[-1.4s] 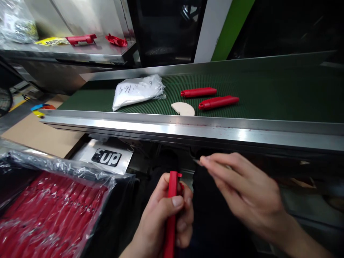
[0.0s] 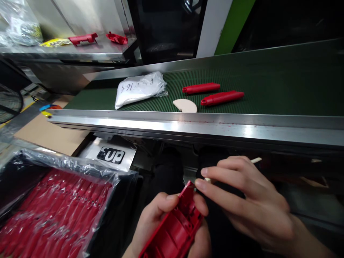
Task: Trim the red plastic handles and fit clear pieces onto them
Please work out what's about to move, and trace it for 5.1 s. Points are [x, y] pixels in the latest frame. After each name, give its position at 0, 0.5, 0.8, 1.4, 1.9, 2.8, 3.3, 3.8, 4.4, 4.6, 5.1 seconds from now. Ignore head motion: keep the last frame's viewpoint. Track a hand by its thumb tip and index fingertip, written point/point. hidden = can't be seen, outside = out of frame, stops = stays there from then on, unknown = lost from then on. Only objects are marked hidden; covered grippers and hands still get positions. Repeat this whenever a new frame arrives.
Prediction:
red plastic handle: [173, 229] [178, 230] [176, 228] [189, 239] [170, 174] [155, 175] [139, 170] [128, 175] [123, 187] [126, 187] [134, 173]
thin trimming knife: [223, 174] [222, 163] [229, 176] [230, 155] [198, 210] [274, 118] [282, 106] stops
left hand: [173, 192]/[199, 214] [182, 195]/[209, 218] [183, 187]/[213, 212] [189, 205]/[221, 228] [159, 146]/[177, 139] [150, 148]/[161, 142] [139, 146]/[141, 147] [117, 161]/[125, 149] [115, 171]/[121, 158] [116, 169]/[122, 157] [123, 171]/[121, 160]
right hand: [221, 188]/[199, 186] [237, 174]/[222, 162] [226, 193]/[202, 185] [243, 168]/[229, 155] [198, 222]/[179, 216] [272, 124]/[255, 107] [195, 92]/[191, 98] [142, 96]/[145, 94] [149, 86]/[148, 87] [148, 85]/[151, 88] unknown

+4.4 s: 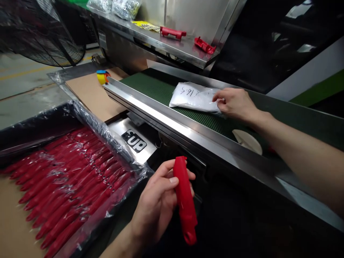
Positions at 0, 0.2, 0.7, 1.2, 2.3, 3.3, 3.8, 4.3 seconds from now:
red plastic handle: [185, 200] [186, 201] [194, 188] [196, 188] [220, 228] [242, 255] outside hidden
small clear plastic sleeve: hidden hidden hidden [252, 218] [252, 220] [247, 221] [251, 218] [236, 209]
left hand: [179, 176]/[184, 164] [179, 174]/[183, 163] [184, 180]/[179, 165] [191, 179]/[180, 171] [219, 213]/[221, 198] [240, 221]/[228, 233] [232, 209]/[221, 219] [233, 215]/[228, 227]

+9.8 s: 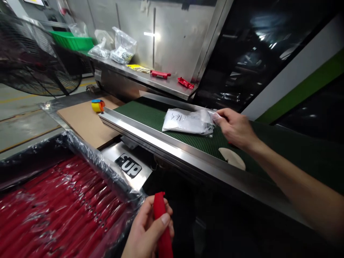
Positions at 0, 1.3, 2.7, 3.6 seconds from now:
red plastic handle: hidden outside [245, 231] outside
small clear plastic sleeve: [207, 117] [225, 240] [222, 247] [211, 231]
right hand: [213, 118]/[211, 121] [235, 253]/outside [279, 253]/[272, 241] outside

